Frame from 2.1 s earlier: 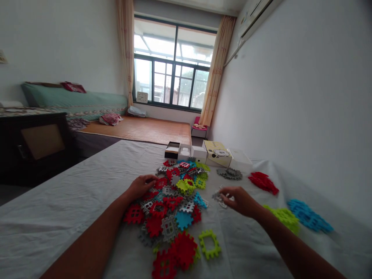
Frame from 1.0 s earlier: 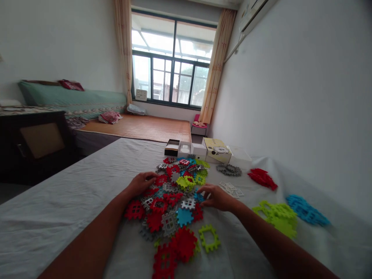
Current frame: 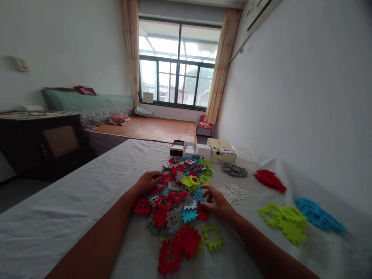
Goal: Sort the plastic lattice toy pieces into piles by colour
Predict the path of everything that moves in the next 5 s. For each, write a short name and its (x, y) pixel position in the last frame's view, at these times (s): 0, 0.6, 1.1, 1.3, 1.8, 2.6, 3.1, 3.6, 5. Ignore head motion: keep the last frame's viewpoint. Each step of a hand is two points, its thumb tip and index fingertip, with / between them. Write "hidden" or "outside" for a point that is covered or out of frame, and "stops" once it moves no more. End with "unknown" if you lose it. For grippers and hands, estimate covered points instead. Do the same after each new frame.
blue lattice piece: (199, 195) (240, 172) (303, 202) hidden hidden hidden hidden hidden hidden
small white lattice piece: hidden (206, 198) (206, 198) (206, 198) (206, 200) (224, 191) hidden hidden hidden
red lattice piece: (203, 212) (203, 212) (203, 212) (203, 212) (203, 212) (203, 212) (201, 211) (207, 197) hidden
right hand: (202, 204)/(201, 189) (245, 180)/(244, 174) (296, 196)/(295, 195) (237, 190)/(232, 186) (209, 202)/(204, 201) (225, 191)/(221, 188) (206, 222)/(199, 206) (212, 197)/(209, 197) (201, 211)/(194, 199)

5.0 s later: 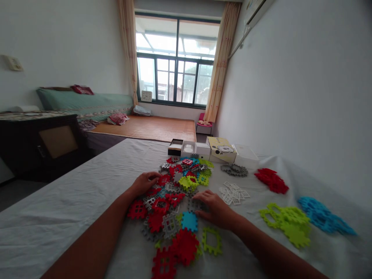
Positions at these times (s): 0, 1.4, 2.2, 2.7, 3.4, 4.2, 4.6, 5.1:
grey lattice piece: (203, 208) (204, 206) (209, 196) (227, 165) hidden hidden hidden hidden
solid lime green piece: hidden (185, 182) (185, 182) (185, 182) (184, 183) (212, 193) (210, 198) (281, 217)
left hand: (159, 179)/(162, 178) (159, 180)/(162, 178) (159, 179)/(162, 178) (158, 180)/(162, 178) (158, 180)/(162, 178) (159, 180)/(162, 178) (160, 179)/(162, 178) (157, 170)/(157, 167)
right hand: (199, 214)/(192, 202) (205, 214)/(200, 196) (208, 196)/(205, 193) (224, 164)/(228, 165) (185, 192)/(184, 183) (215, 193)/(213, 188) (209, 206)/(206, 193) (273, 216)/(274, 205)

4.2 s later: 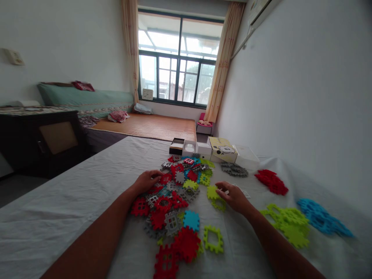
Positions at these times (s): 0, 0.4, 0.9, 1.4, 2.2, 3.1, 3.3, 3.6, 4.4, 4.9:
solid lime green piece: (213, 192) (212, 197) (281, 217) hidden hidden hidden hidden hidden hidden hidden
small lime green frame piece: (219, 203) (219, 203) (219, 203) (228, 211) (215, 210) (212, 207) (214, 209) (220, 212) (249, 197) (299, 219)
left hand: (161, 178)/(164, 177) (162, 178)/(164, 176) (159, 168)/(159, 165) (165, 174)/(167, 173) (163, 176)/(165, 179) (157, 174)/(162, 176) (158, 175)/(162, 179) (163, 173)/(164, 177) (163, 173)/(167, 175) (165, 173)/(168, 173)
right hand: (217, 192)/(215, 188) (210, 205)/(208, 192) (273, 216)/(275, 206) (222, 214)/(217, 201) (217, 212)/(216, 201) (217, 212)/(219, 200) (217, 211)/(218, 201) (219, 211)/(218, 200) (249, 202)/(252, 191) (295, 212)/(298, 203)

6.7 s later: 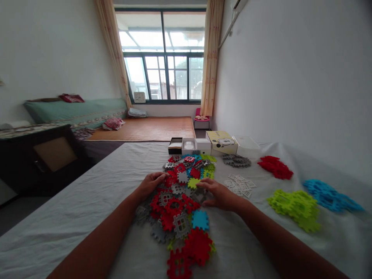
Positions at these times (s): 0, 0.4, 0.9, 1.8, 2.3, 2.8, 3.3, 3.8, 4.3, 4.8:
grey lattice piece: (204, 195) (207, 194) (219, 199) hidden hidden hidden hidden hidden hidden hidden
grey frame piece: hidden hidden (207, 196) (207, 195) (222, 173) hidden hidden hidden hidden hidden
left hand: (167, 176)/(169, 177) (166, 177)/(170, 177) (166, 177)/(170, 177) (167, 177)/(170, 178) (166, 177)/(170, 177) (166, 177)/(169, 180) (162, 172)/(165, 169) (163, 172)/(165, 167) (162, 172)/(166, 168) (160, 171)/(166, 167)
right hand: (204, 204)/(197, 185) (209, 204)/(205, 188) (223, 199)/(218, 193) (212, 206)/(205, 190) (224, 171)/(225, 171) (215, 159)/(213, 159) (194, 162)/(198, 161) (200, 171)/(198, 168) (186, 225)/(177, 203) (174, 208)/(164, 201)

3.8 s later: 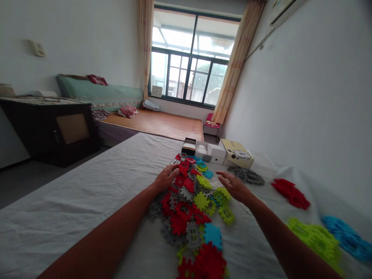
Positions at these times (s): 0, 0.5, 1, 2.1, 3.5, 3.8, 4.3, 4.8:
lime green lattice piece: hidden hidden hidden hidden (235, 188) (280, 198) hidden hidden
solid lime green square piece: (201, 201) (201, 201) (201, 201) (201, 201) (201, 201) (201, 201) (201, 201) (237, 196)
large solid red piece: (209, 263) (209, 263) hidden (212, 194) hidden hidden hidden hidden
right hand: (218, 178)/(214, 175) (207, 232)/(199, 206) (191, 211)/(182, 200) (221, 191)/(220, 189) (239, 187)/(236, 183) (281, 191)/(280, 193) (276, 191)/(272, 192) (226, 203)/(222, 189)

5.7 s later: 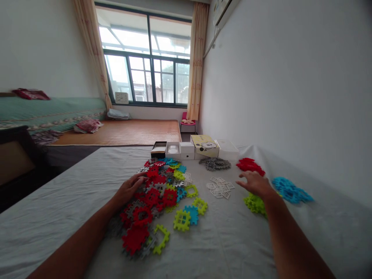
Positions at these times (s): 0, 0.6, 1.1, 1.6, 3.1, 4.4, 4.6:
lime green window lattice piece: (200, 205) (200, 204) (201, 208) (245, 179) hidden hidden hidden
lime green ring piece: (191, 191) (191, 191) (191, 191) (191, 191) (238, 175) hidden hidden
right hand: (236, 181)/(238, 178) (204, 220)/(195, 200) (206, 222)/(196, 203) (244, 181)/(246, 176) (236, 177)/(240, 171) (246, 178)/(251, 175) (241, 179)/(245, 177)

